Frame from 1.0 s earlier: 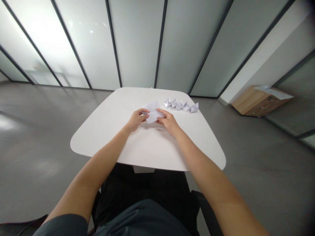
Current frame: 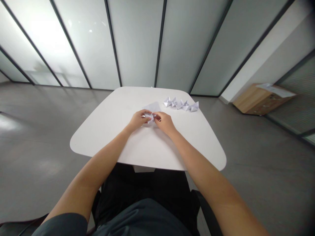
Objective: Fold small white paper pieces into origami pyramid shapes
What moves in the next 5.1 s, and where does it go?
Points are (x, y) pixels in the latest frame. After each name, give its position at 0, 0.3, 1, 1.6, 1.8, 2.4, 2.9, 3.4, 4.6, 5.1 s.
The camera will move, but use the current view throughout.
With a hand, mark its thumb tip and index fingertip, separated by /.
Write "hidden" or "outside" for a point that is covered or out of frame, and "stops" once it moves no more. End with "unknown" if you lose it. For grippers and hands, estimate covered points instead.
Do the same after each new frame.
white folded origami paper: (153, 111) (153, 113) (153, 112) (155, 115) (155, 116) (153, 124) stops
left hand: (152, 119)/(151, 114) (150, 118)/(150, 113) (155, 121)/(155, 114) (151, 114)/(152, 116) (151, 115)/(149, 119) (152, 115)/(152, 115) (152, 115)/(152, 115) (150, 117)/(150, 116) (150, 113)/(151, 117) (150, 117)/(149, 114)
right hand: (156, 119)/(152, 115) (157, 120)/(155, 119) (154, 119)/(154, 116) (158, 114)/(156, 114) (159, 113)/(158, 110) (155, 116)/(154, 113) (153, 118)/(153, 114) (157, 116)/(152, 112) (155, 118)/(149, 116) (157, 116)/(154, 115)

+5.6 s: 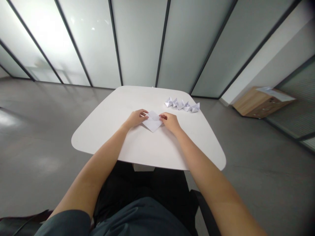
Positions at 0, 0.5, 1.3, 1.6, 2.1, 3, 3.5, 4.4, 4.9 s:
left hand: (147, 118)/(148, 114) (145, 121)/(146, 118) (141, 120)/(145, 120) (141, 121)/(145, 121) (143, 123)/(145, 123) (149, 127)/(151, 124) (150, 129)/(151, 123) (146, 122)/(143, 120) (146, 122)/(143, 117)
right hand: (160, 119)/(159, 116) (161, 121)/(159, 119) (163, 122)/(161, 122) (163, 123)/(161, 124) (164, 125)/(161, 125) (159, 124)/(152, 122) (158, 125)/(152, 122) (163, 123)/(161, 123) (159, 122)/(163, 122)

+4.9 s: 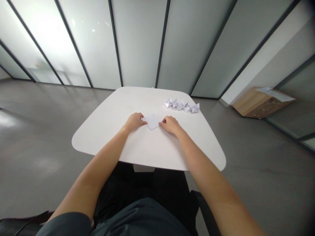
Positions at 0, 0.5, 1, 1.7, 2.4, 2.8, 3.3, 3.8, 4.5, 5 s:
white folded origami paper: (153, 121) (153, 117) (154, 113) (154, 115) (154, 116) (154, 120) (154, 125) (155, 124) (155, 122) (156, 120)
left hand: (146, 123)/(143, 118) (147, 119)/(145, 116) (146, 113)/(145, 112) (145, 113)/(144, 111) (147, 113)/(144, 113) (148, 117)/(149, 118) (153, 120)/(151, 124) (153, 119)/(151, 123) (152, 119)/(151, 121) (153, 117)/(152, 116)
right hand: (159, 123)/(163, 122) (161, 120)/(161, 117) (163, 115)/(165, 112) (163, 116)/(163, 112) (162, 112)/(164, 114) (161, 115)/(162, 116) (157, 117)/(157, 115) (156, 116)/(159, 119) (153, 120)/(154, 119) (153, 120)/(155, 116)

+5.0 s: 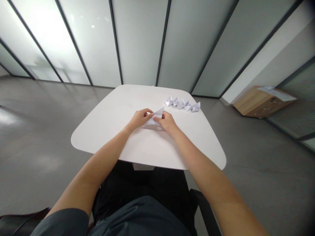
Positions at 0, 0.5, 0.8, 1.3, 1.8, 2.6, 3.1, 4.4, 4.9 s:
right hand: (153, 118)/(155, 114) (159, 114)/(161, 111) (159, 114)/(161, 111) (160, 113)/(165, 107) (158, 113)/(159, 108) (154, 115)/(154, 109) (155, 117)/(154, 110) (157, 117)/(158, 111) (156, 117)/(157, 112)

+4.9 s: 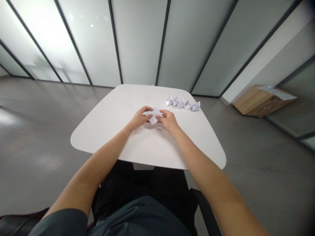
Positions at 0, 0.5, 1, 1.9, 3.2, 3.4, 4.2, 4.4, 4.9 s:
left hand: (153, 116)/(152, 111) (151, 114)/(150, 110) (149, 112)/(150, 110) (149, 111)/(149, 107) (153, 114)/(152, 115) (152, 114)/(151, 116) (153, 113)/(151, 116) (154, 114)/(149, 119) (150, 110)/(147, 115)
right hand: (155, 116)/(156, 112) (158, 115)/(158, 109) (162, 112)/(163, 111) (160, 111)/(161, 112) (155, 115)/(155, 117) (155, 115)/(155, 117) (154, 114)/(156, 120) (155, 114)/(156, 118) (160, 110)/(161, 115)

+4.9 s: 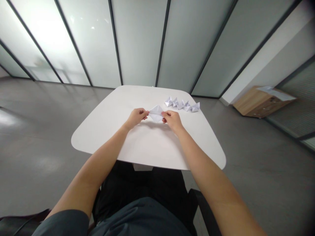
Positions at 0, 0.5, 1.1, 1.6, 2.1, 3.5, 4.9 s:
left hand: (150, 111)/(147, 116) (150, 113)/(146, 117) (149, 111)/(146, 110) (149, 110)/(149, 113) (151, 114)/(149, 113) (149, 109)/(149, 111) (156, 117)/(152, 116)
right hand: (160, 111)/(161, 116) (158, 112)/(158, 118) (161, 111)/(159, 114) (160, 113)/(159, 111) (158, 114)/(159, 113) (161, 115)/(160, 112) (152, 115)/(157, 116)

